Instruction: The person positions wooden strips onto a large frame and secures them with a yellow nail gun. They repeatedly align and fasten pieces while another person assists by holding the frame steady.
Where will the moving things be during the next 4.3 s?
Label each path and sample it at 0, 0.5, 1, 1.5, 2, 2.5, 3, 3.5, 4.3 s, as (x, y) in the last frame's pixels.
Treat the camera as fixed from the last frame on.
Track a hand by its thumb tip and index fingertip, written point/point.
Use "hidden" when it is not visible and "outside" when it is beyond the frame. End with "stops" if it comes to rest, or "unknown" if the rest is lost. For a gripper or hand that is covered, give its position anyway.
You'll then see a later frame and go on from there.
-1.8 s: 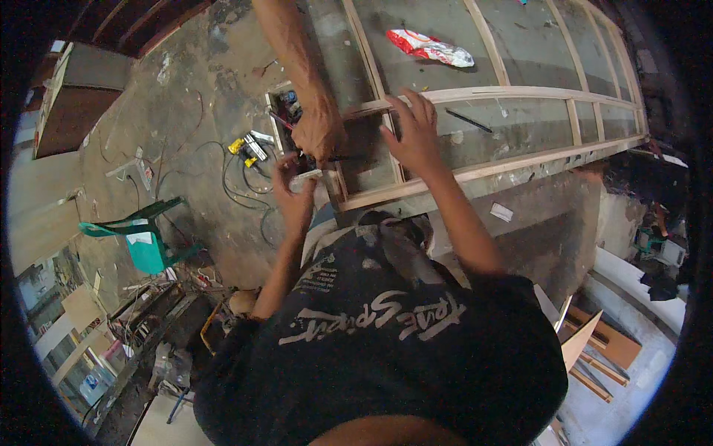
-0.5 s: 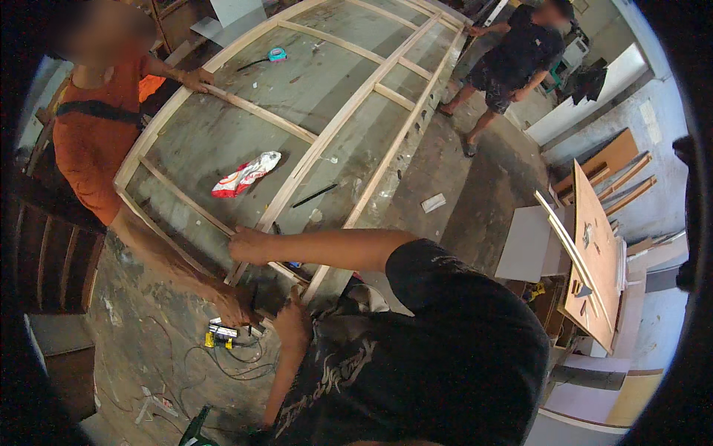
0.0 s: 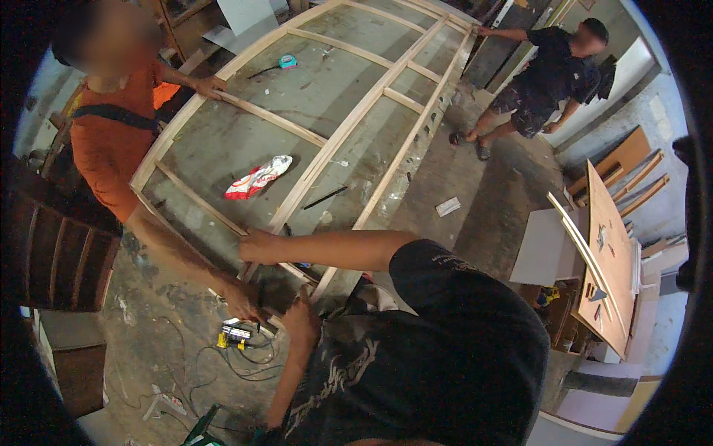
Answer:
large wooden frame: (329, 120) (329, 122) (329, 122) (323, 125) (309, 138) (345, 97) (345, 98) (338, 96) (335, 98)
left hand: (309, 313)/(301, 286) (307, 311)/(302, 289) (307, 308)/(301, 287) (304, 320)/(298, 299) (312, 319)/(300, 297) (295, 315)/(288, 299) (302, 317)/(296, 305) (300, 320)/(295, 312) (293, 320)/(290, 307)
right hand: (259, 257)/(256, 256) (258, 255)/(254, 255) (257, 258)/(252, 256) (262, 258)/(255, 257) (263, 256)/(257, 256) (248, 273)/(239, 261) (249, 275)/(238, 267) (246, 274)/(234, 266) (249, 274)/(241, 269)

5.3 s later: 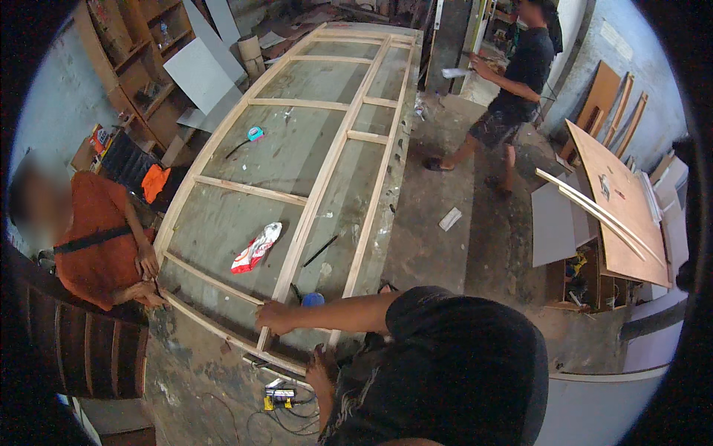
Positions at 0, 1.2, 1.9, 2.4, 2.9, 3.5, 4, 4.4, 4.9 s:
large wooden frame: (303, 156) (305, 153) (307, 155) (307, 154) (382, 44) stops
left hand: (331, 356)/(319, 346) (294, 279)/(279, 273) (291, 279)/(279, 278) (291, 280)/(278, 274) (343, 192)/(333, 189) (469, 97)/(472, 95) (467, 80)/(466, 82) (430, 56)/(423, 52) (415, 51)/(411, 48)
right hand: (274, 331)/(264, 328) (321, 205)/(314, 192) (320, 203)/(312, 194) (317, 206)/(308, 193) (408, 176)/(398, 165) (477, 98)/(476, 97) (470, 94)/(470, 97) (475, 108)/(476, 110) (468, 98)/(468, 101)

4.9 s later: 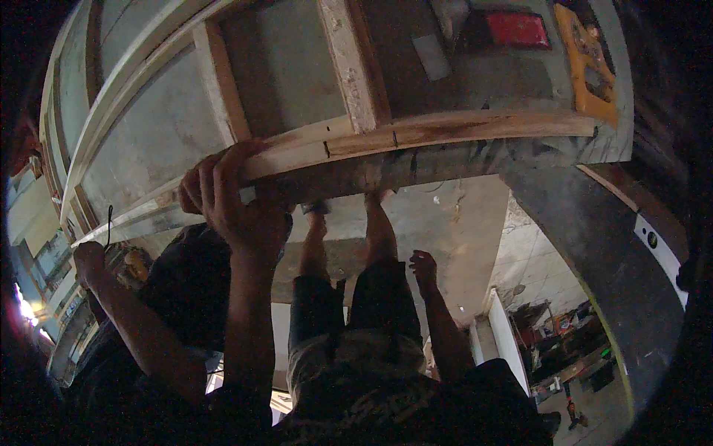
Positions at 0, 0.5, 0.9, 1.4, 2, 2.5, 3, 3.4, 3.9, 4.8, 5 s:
large wooden frame: (106, 100) (106, 100) (64, 95) (56, 95) (71, 97) (65, 105) (70, 108) (91, 99) (67, 189) (76, 225) (88, 226)
left hand: (265, 169)/(256, 145) (286, 159)/(271, 131) (312, 151)/(294, 117) (370, 119)/(352, 91) (230, 68)/(276, 72) (369, 130)/(340, 102) (382, 124)/(351, 99) (394, 127)/(374, 106) (376, 108)/(342, 84) (372, 107)/(342, 84) (370, 103)/(337, 82)
right hand: (416, 256)/(414, 250) (458, 229)/(470, 211) (362, 97)/(397, 94) (368, 89)/(401, 83) (360, 87)/(385, 53) (339, 84)/(373, 66) (341, 19)/outside (358, 9)/outside outside outside outside

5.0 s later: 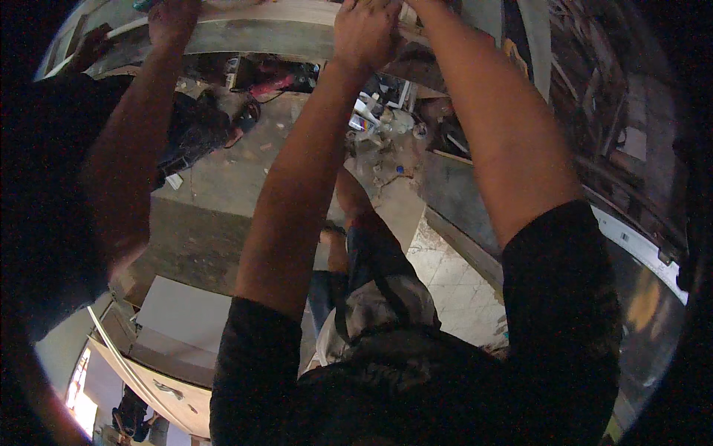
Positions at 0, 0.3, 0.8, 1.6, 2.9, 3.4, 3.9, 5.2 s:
large wooden frame: (89, 20) (109, 12) (115, 15) (118, 6) hidden hidden outside (262, 10)
left hand: (396, 33)/(389, 11) (401, 33)/(394, 7) (392, 32)/(389, 5) (393, 36)/(388, 11) (385, 47)/(386, 33) (379, 52)/(381, 35) (382, 48)/(379, 28) (370, 43)/(378, 22)

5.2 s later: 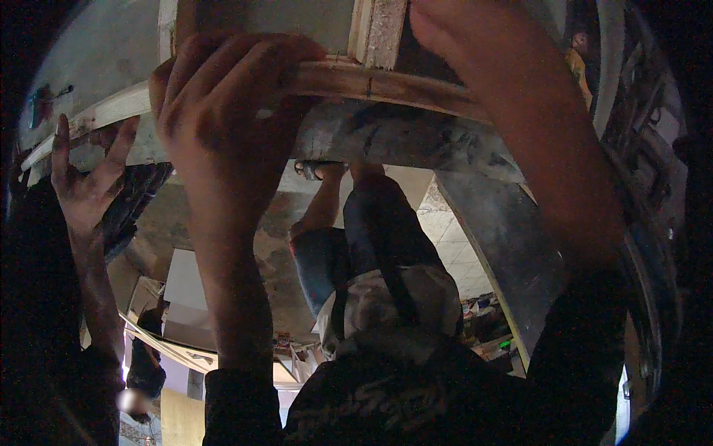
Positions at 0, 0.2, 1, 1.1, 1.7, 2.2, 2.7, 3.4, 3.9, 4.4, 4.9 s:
left hand: (302, 88)/(307, 49) (300, 94)/(304, 56) (311, 94)/(313, 58) (311, 93)/(311, 62) (324, 73)/(314, 51) (313, 58)/(310, 34) (312, 57)/(311, 24) (321, 81)/(319, 51) (360, 142)/(365, 84) (285, 218)/(278, 194) (166, 304)/(163, 300)
right hand: outside outside outside outside outside outside outside outside outside (555, 88)/(565, 62) (145, 241)/(144, 211)

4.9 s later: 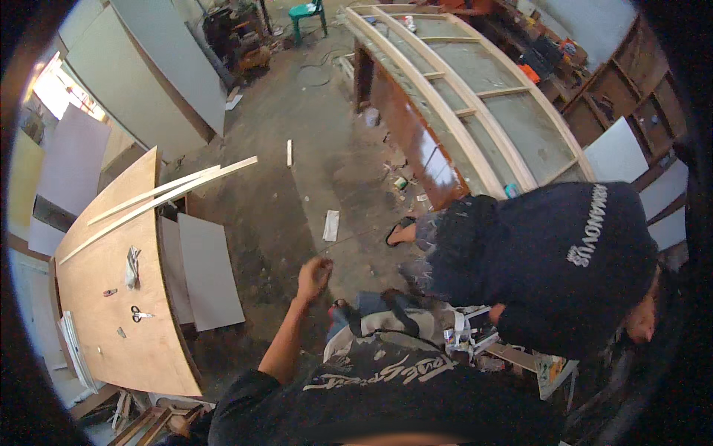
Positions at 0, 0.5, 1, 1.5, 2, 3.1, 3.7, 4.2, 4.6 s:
yellow nail gun: hidden (355, 53) (355, 53) (355, 53) (355, 53) (323, 49) (289, 44) (275, 29) (266, 30)
left hand: (333, 268)/(332, 263) (297, 140)/(296, 136) (266, 96)/(263, 93) (265, 37)/(265, 36) (303, 37)/(302, 39) (298, 43)/(296, 45) (302, 48)/(305, 49) (290, 62)/(303, 72) (286, 83)/(287, 88)
right hand: (485, 277)/(491, 273) (367, 180)/(370, 184) (371, 96)/(372, 99) (323, 45)/(326, 46) (332, 43)/(335, 45) (322, 56)/(333, 55) (278, 49)/(288, 51) (273, 35)/(273, 42) (273, 39)/(272, 48)

